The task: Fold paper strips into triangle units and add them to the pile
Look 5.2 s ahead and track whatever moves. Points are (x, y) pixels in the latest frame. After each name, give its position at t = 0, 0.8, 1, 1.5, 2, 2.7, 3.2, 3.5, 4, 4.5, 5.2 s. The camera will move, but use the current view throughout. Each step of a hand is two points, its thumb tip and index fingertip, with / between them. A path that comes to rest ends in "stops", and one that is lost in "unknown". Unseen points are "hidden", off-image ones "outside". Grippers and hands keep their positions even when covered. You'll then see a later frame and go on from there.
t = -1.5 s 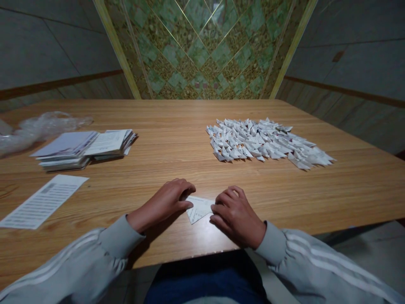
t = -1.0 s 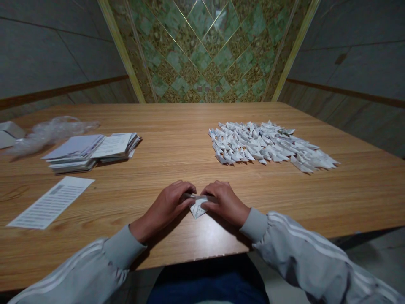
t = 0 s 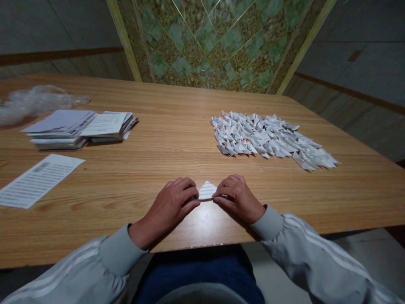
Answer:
folded white printed paper: (207, 192) (207, 190) (207, 190) (210, 189) (209, 190) (208, 186) (206, 176) (204, 175) (199, 168) (199, 162) (200, 166)
left hand: (199, 200)/(197, 201) (197, 193)/(192, 196) (197, 193)/(194, 192) (203, 202)/(213, 197) (192, 203)/(207, 200) (201, 191)/(200, 194) (205, 179)/(204, 179) (197, 169)/(197, 174) (193, 158)/(193, 161) (204, 168)/(202, 170) (202, 164)/(198, 168)
right hand: (213, 199)/(214, 201) (214, 193)/(220, 193) (214, 192)/(221, 192) (215, 191)/(222, 193) (219, 189)/(227, 189) (207, 201)/(213, 195) (206, 176)/(210, 179) (210, 171)/(211, 176) (205, 169)/(206, 173) (203, 171)/(200, 166) (201, 168)/(200, 164)

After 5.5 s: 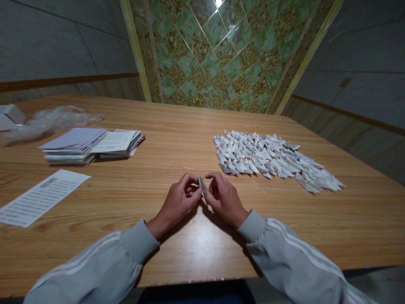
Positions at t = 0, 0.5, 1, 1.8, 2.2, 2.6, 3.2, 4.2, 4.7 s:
folded white printed paper: (202, 187) (202, 189) (198, 193) (201, 187) (201, 193) (203, 196) (208, 189) (206, 181) (207, 182)
left hand: (204, 191)/(200, 187) (203, 193)/(201, 178) (197, 189)/(196, 186) (197, 183)/(201, 179) (205, 187)/(204, 190) (205, 189)/(204, 191) (205, 188)/(203, 186) (206, 191)/(200, 185) (206, 191)/(202, 182)
right hand: (206, 190)/(204, 181) (208, 193)/(201, 180) (206, 192)/(199, 190) (207, 183)/(209, 181) (205, 186)/(205, 188) (207, 183)/(209, 190) (214, 178)/(216, 184) (201, 191)/(205, 193) (204, 190)/(210, 166)

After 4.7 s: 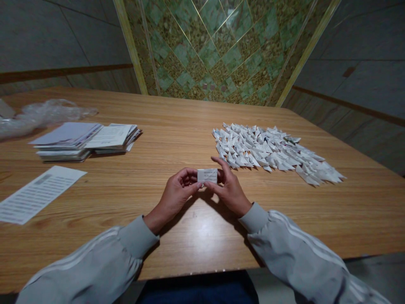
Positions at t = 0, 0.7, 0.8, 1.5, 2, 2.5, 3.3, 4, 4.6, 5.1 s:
folded white printed paper: (207, 176) (204, 175) (203, 175) (205, 183) (203, 182) (206, 180) (206, 197) stops
left hand: (206, 185)/(201, 176) (202, 179)/(199, 173) (201, 178)/(199, 173) (203, 185)/(201, 185) (200, 180)/(199, 184) (200, 181)/(201, 183) (203, 203)/(200, 205) (202, 201)/(200, 205) (201, 197)/(199, 200) (200, 197)/(198, 199)
right hand: (204, 184)/(209, 160) (205, 182)/(207, 165) (205, 183)/(206, 165) (207, 181)/(206, 179) (206, 180)/(206, 176) (212, 175)/(213, 178) (209, 201)/(209, 204) (210, 205)/(211, 204) (211, 204)/(212, 200) (212, 196)/(214, 198)

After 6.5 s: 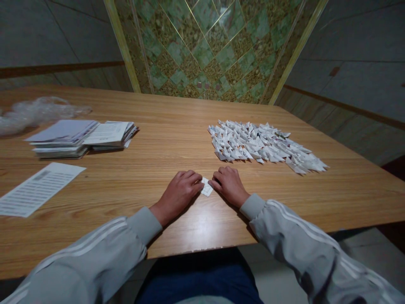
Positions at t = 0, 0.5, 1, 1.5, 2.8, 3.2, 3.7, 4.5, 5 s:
folded white printed paper: (206, 187) (208, 189) (207, 212) (205, 213) (207, 199) (204, 190) (205, 195) stops
left hand: (202, 191)/(203, 189) (204, 194)/(204, 192) (205, 220)/(206, 214) (205, 204)/(201, 201) (203, 194)/(205, 194) (197, 189)/(198, 189) (202, 198)/(199, 202) (201, 193)/(196, 198) (201, 194)/(194, 196)
right hand: (208, 182)/(214, 183) (209, 183)/(209, 183) (207, 238)/(208, 213) (207, 210)/(208, 202) (208, 185)/(212, 192) (208, 188)/(210, 192) (207, 196)/(211, 198) (211, 195)/(216, 196) (212, 196)/(217, 195)

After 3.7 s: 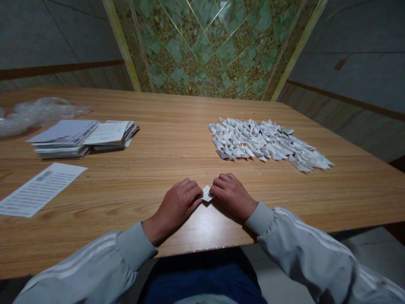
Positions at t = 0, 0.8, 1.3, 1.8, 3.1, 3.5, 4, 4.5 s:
folded white printed paper: (206, 194) (208, 191) (208, 192) (207, 188) (202, 172) (202, 174) (202, 175) (203, 169)
left hand: (203, 198)/(201, 201) (202, 192)/(197, 197) (202, 193)/(195, 195) (205, 196)/(206, 195) (197, 170)/(197, 175) (198, 172)/(197, 177) (198, 171)/(197, 177) (202, 171)/(201, 171)
right hand: (209, 195)/(213, 197) (213, 193)/(217, 194) (213, 195)/(219, 194) (211, 194)/(208, 191) (203, 171)/(206, 176) (202, 175)/(204, 179) (203, 175)/(207, 183) (206, 168)/(202, 171)

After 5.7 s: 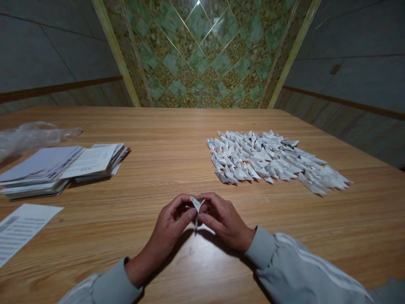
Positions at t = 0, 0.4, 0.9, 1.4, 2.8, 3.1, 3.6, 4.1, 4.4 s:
folded white printed paper: (197, 208) (197, 205) (196, 207) (198, 207) (199, 209) (198, 211) (198, 215) (201, 218) (198, 214)
left hand: (197, 209)/(198, 206) (196, 210)/(196, 206) (194, 212)/(198, 205) (199, 213)/(198, 202) (197, 214)/(196, 202) (201, 214)/(199, 221) (199, 216)/(198, 223) (198, 213)/(197, 222) (204, 221)/(200, 221)
right hand: (198, 216)/(194, 201) (198, 215)/(195, 201) (200, 216)/(194, 200) (201, 216)/(193, 196) (202, 207)/(204, 208) (200, 211)/(200, 208) (201, 208)/(201, 208) (203, 206)/(202, 209) (202, 209)/(206, 215)

